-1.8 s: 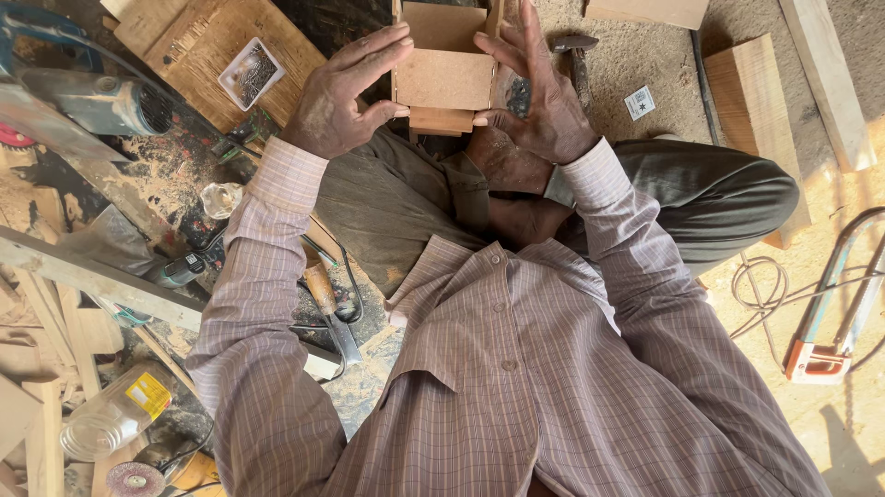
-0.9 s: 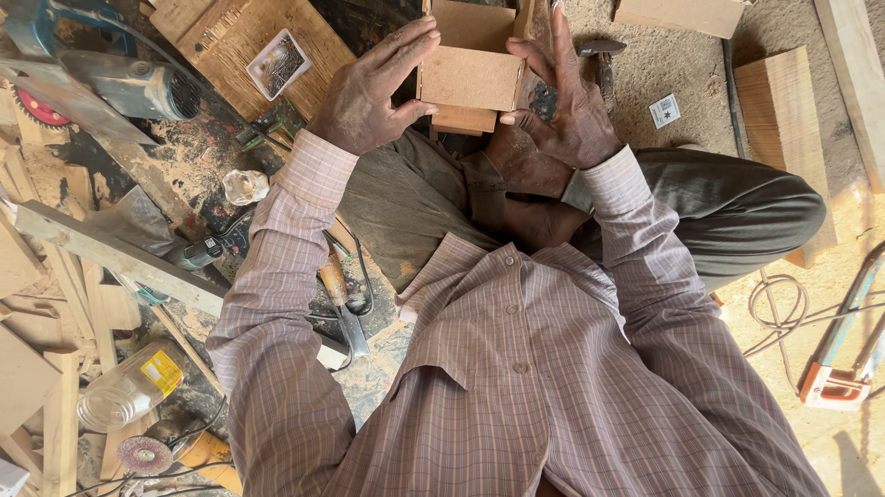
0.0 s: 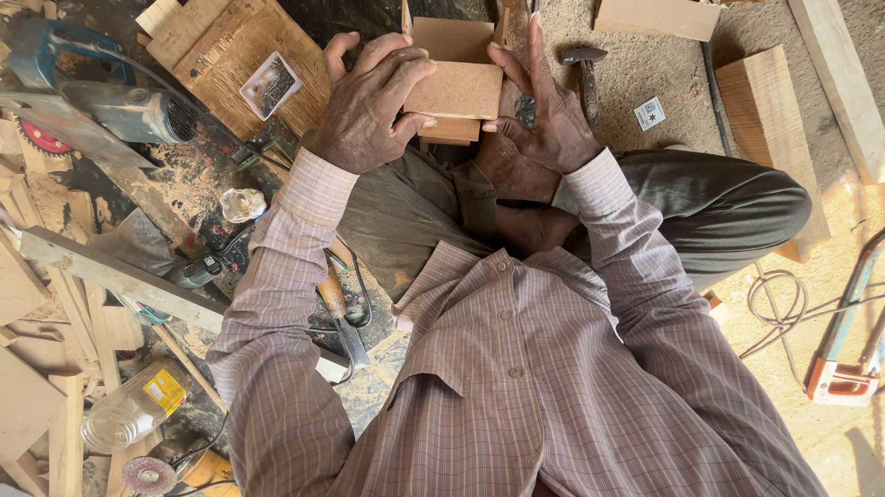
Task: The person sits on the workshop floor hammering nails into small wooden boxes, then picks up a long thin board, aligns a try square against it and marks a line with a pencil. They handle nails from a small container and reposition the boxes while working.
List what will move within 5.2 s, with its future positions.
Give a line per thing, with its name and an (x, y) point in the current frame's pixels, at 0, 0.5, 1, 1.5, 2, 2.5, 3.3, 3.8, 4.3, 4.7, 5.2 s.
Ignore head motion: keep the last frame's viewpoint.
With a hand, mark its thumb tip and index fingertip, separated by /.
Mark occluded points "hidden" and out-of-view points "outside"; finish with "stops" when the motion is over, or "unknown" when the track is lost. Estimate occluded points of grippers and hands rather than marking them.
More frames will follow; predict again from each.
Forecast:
small rectangular MDF panel: (454, 90) (401, 50) (400, 88) (433, 90) (443, 89) stops
left hand: (434, 123)/(430, 67) (413, 116)/(392, 49) (401, 114)/(407, 104) (432, 110)/(438, 112) (443, 106)/(451, 117) (438, 116)/(450, 132) (419, 126)/(410, 56) (419, 121)/(409, 55) (412, 122)/(409, 53) stops
right hand: (485, 133)/(543, 25) (483, 131)/(544, 22) (477, 129)/(539, 21) (476, 130)/(537, 26) (476, 138)/(536, 18) (477, 134)/(533, 17) (485, 129)/(527, 19) (481, 124)/(533, 20) (487, 128)/(542, 35) (486, 118)/(534, 31) (477, 126)/(514, 31)

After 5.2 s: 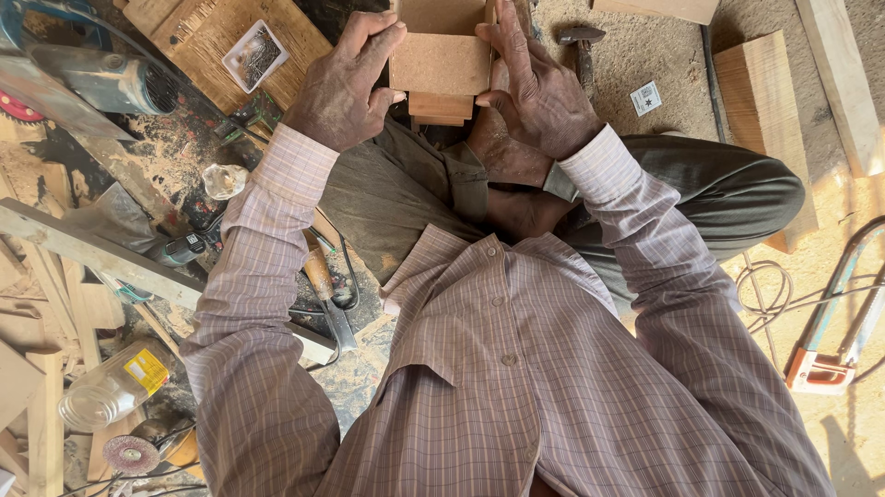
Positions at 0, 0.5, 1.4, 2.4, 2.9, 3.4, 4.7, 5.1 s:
wooden toy truck body (open box shape): (442, 30) (440, 33) (484, 37) outside (434, 3) (442, 9) (427, 0) (427, 0)
small rectangular MDF panel: (440, 64) (443, 63) (498, 73) (485, 59) hidden hidden hidden hidden
left hand: (399, 94)/(400, 28) (404, 94)/(402, 15) (440, 78)/(434, 35) (384, 26)/outside unknown
right hand: (469, 104)/(509, 3) (473, 107)/outside (525, 119)/(589, 25) (497, 19)/outside (545, 8)/outside (558, 104)/(562, 74) (562, 105)/(557, 79) (561, 112)/(556, 83)

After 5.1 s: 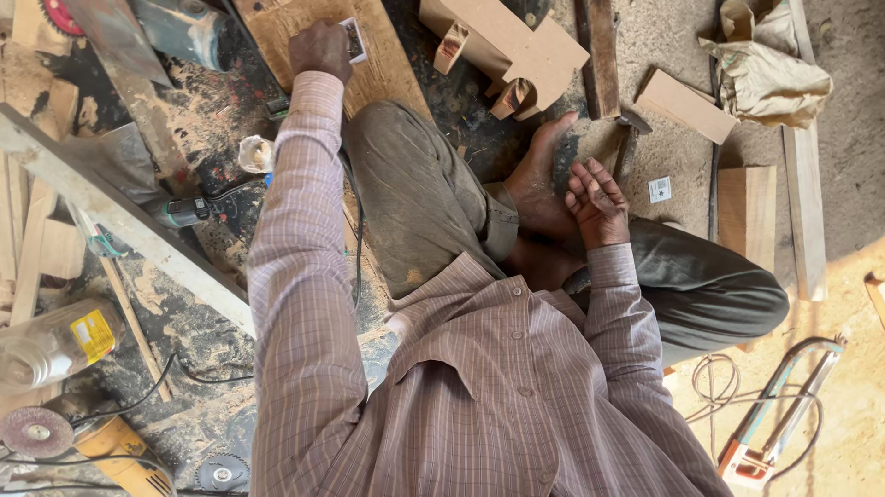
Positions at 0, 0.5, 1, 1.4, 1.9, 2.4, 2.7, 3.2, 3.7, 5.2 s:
wooden toy truck body (open box shape): (505, 44) (505, 44) (505, 44) (505, 44) (505, 44) (505, 44) (505, 44) (505, 44) (502, 52) (501, 69)
small steel nail: hidden hidden hidden hidden hidden hidden (349, 51) (462, 66) (539, 92) (529, 104)
left hand: (340, 53)/(341, 39) (327, 58)/(314, 15) (340, 42)/(346, 32) (330, 37)/(334, 16) (342, 57)/(339, 45) (342, 41)/(338, 39) (362, 45)/(353, 35) (453, 62)/(459, 60) (524, 91)/(536, 87) (524, 97)/(526, 87)
right hand: (592, 181)/(590, 155) (587, 182)/(587, 159) (581, 184)/(583, 163) (583, 183)/(583, 163) (583, 182)/(583, 161) (580, 182)/(582, 160) (580, 183)/(581, 162) (603, 168)/(642, 141) (596, 158)/(605, 168) (609, 159)/(608, 175)

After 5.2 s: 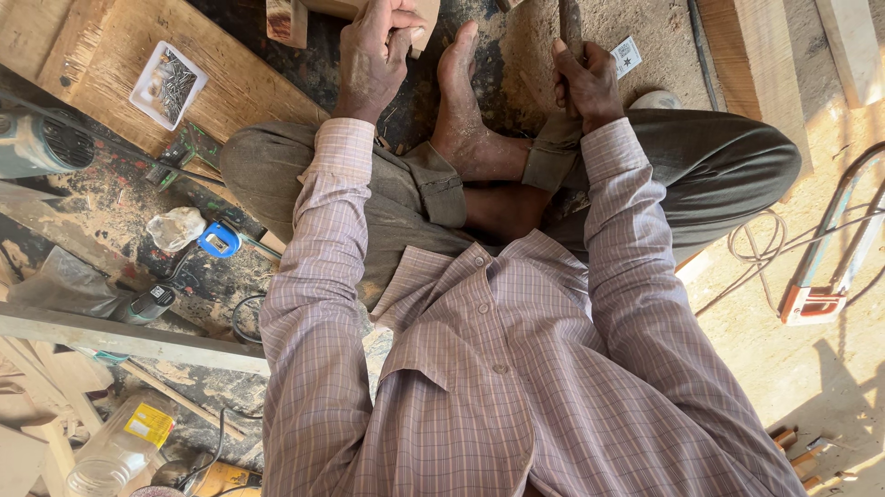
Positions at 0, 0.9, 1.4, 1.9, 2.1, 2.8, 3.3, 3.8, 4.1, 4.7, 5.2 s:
hammer with wooden handle: (570, 21) (477, 47) (466, 46) (472, 38) (466, 41) (464, 43) (481, 35) (482, 46) (473, 38) (461, 39) (461, 42)
left hand: (413, 20)/(407, 10) (415, 30)/(412, 3) (419, 31)/(414, 10) (423, 26)/(415, 10) (424, 27)/(414, 12) (430, 28)/(418, 12) (419, 37)/(419, 7) (422, 40)/(423, 29) (420, 38)/(423, 27) (419, 38)/(422, 30) (417, 32)/(416, 28)
right hand: (553, 40)/(561, 58) (494, 108)/(521, 51) (491, 101)/(506, 41) (499, 97)/(515, 41) (497, 95)/(514, 35) (499, 97)/(512, 37) (508, 96)/(527, 37) (505, 102)/(525, 45) (504, 94)/(523, 35) (497, 89)/(512, 31) (500, 86)/(511, 32)

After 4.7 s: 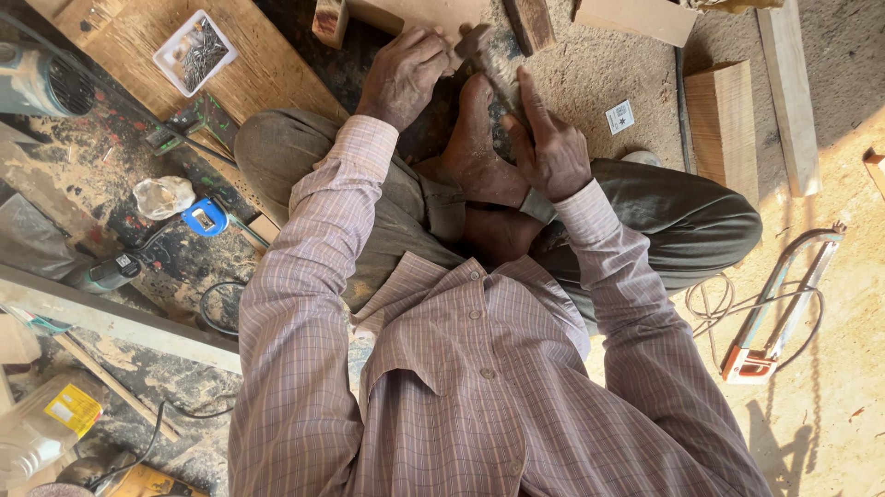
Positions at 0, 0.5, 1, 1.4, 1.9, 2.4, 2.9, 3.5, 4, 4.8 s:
wooden toy truck body (open box shape): (408, 12) (409, 13) (413, 11) (413, 4) (402, 1) (402, 1) (402, 1) outside outside outside
hammer with wooden handle: (488, 69) (487, 72) (485, 72) (514, 57) (579, 78) (576, 80) (563, 83) (556, 86) stops
small steel nail: hidden hidden hidden hidden hidden hidden (237, 37) (454, 33) stops
left hand: (443, 63)/(447, 56) (442, 57)/(443, 53) (444, 58)/(444, 50) (445, 57)/(447, 48) (220, 43)/(214, 27) (213, 54)/(192, 35) (233, 40)/(237, 34) (446, 31)/(446, 20) stops
right hand: (511, 121)/(533, 72) (512, 120)/(530, 74) (508, 120)/(531, 74) (528, 113)/(551, 67) (568, 128)/(587, 97) (565, 128)/(586, 99) (554, 133)/(578, 105) (546, 134)/(570, 104) stops

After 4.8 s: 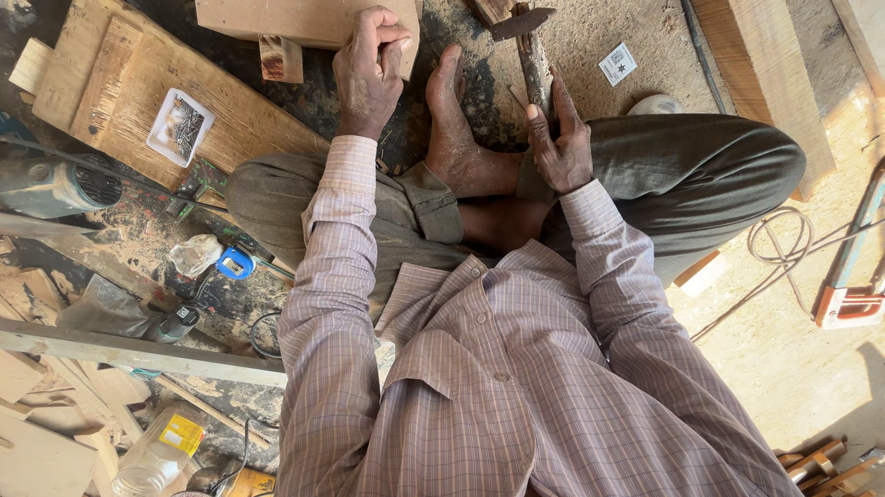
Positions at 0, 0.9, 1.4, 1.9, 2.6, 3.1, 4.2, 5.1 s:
wooden toy truck body (open box shape): (312, 17) (333, 19) (334, 23) (333, 23) (340, 18) (343, 15) (350, 15) (344, 9)
hammer with wooden handle: (530, 54) (448, 52) (450, 54) (453, 47) (467, 34) (469, 36) (470, 32) (454, 38)
left hand: (400, 36)/(391, 21) (418, 40)/(402, 24) (423, 39)/(404, 24) (425, 39)/(406, 23) (423, 51)/(401, 11) (422, 51)/(401, 8) (437, 36)/(417, 11) (435, 35)/(415, 9)
right hand: (530, 109)/(556, 66) (483, 101)/(494, 43) (490, 99)/(501, 45) (491, 98)/(502, 44) (494, 94)/(506, 39) (497, 96)/(506, 41) (497, 87)/(509, 31) (490, 87)/(500, 33)

